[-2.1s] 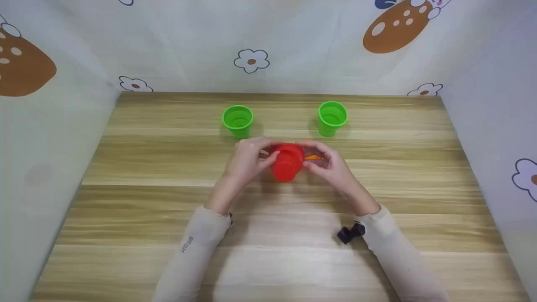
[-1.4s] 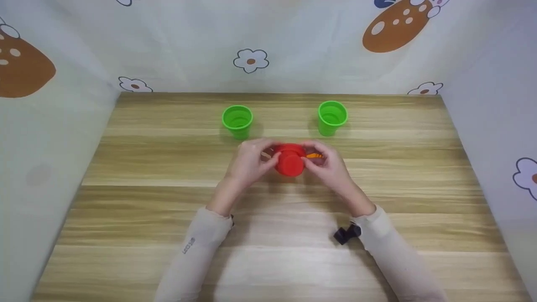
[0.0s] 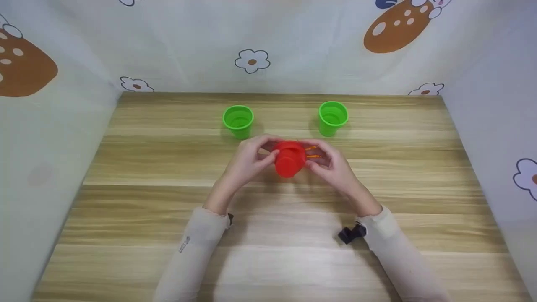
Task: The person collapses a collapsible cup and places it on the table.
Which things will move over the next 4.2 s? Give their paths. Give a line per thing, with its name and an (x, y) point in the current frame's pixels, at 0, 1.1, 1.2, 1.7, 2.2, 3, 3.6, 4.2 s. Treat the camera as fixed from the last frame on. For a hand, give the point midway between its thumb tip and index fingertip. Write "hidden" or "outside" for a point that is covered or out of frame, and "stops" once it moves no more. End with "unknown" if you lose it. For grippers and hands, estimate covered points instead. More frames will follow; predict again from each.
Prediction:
left hand: (278, 150) (283, 154) (284, 154) (286, 154) (281, 148) (280, 148) (288, 154) (285, 153)

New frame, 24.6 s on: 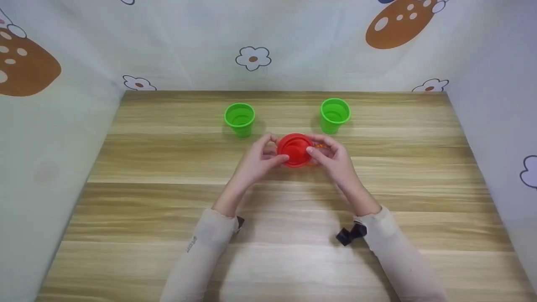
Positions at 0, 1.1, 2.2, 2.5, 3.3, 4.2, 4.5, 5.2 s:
right hand: (304, 146) (302, 150) (296, 156) (295, 156) (297, 153) (298, 153) (298, 152) (300, 148)

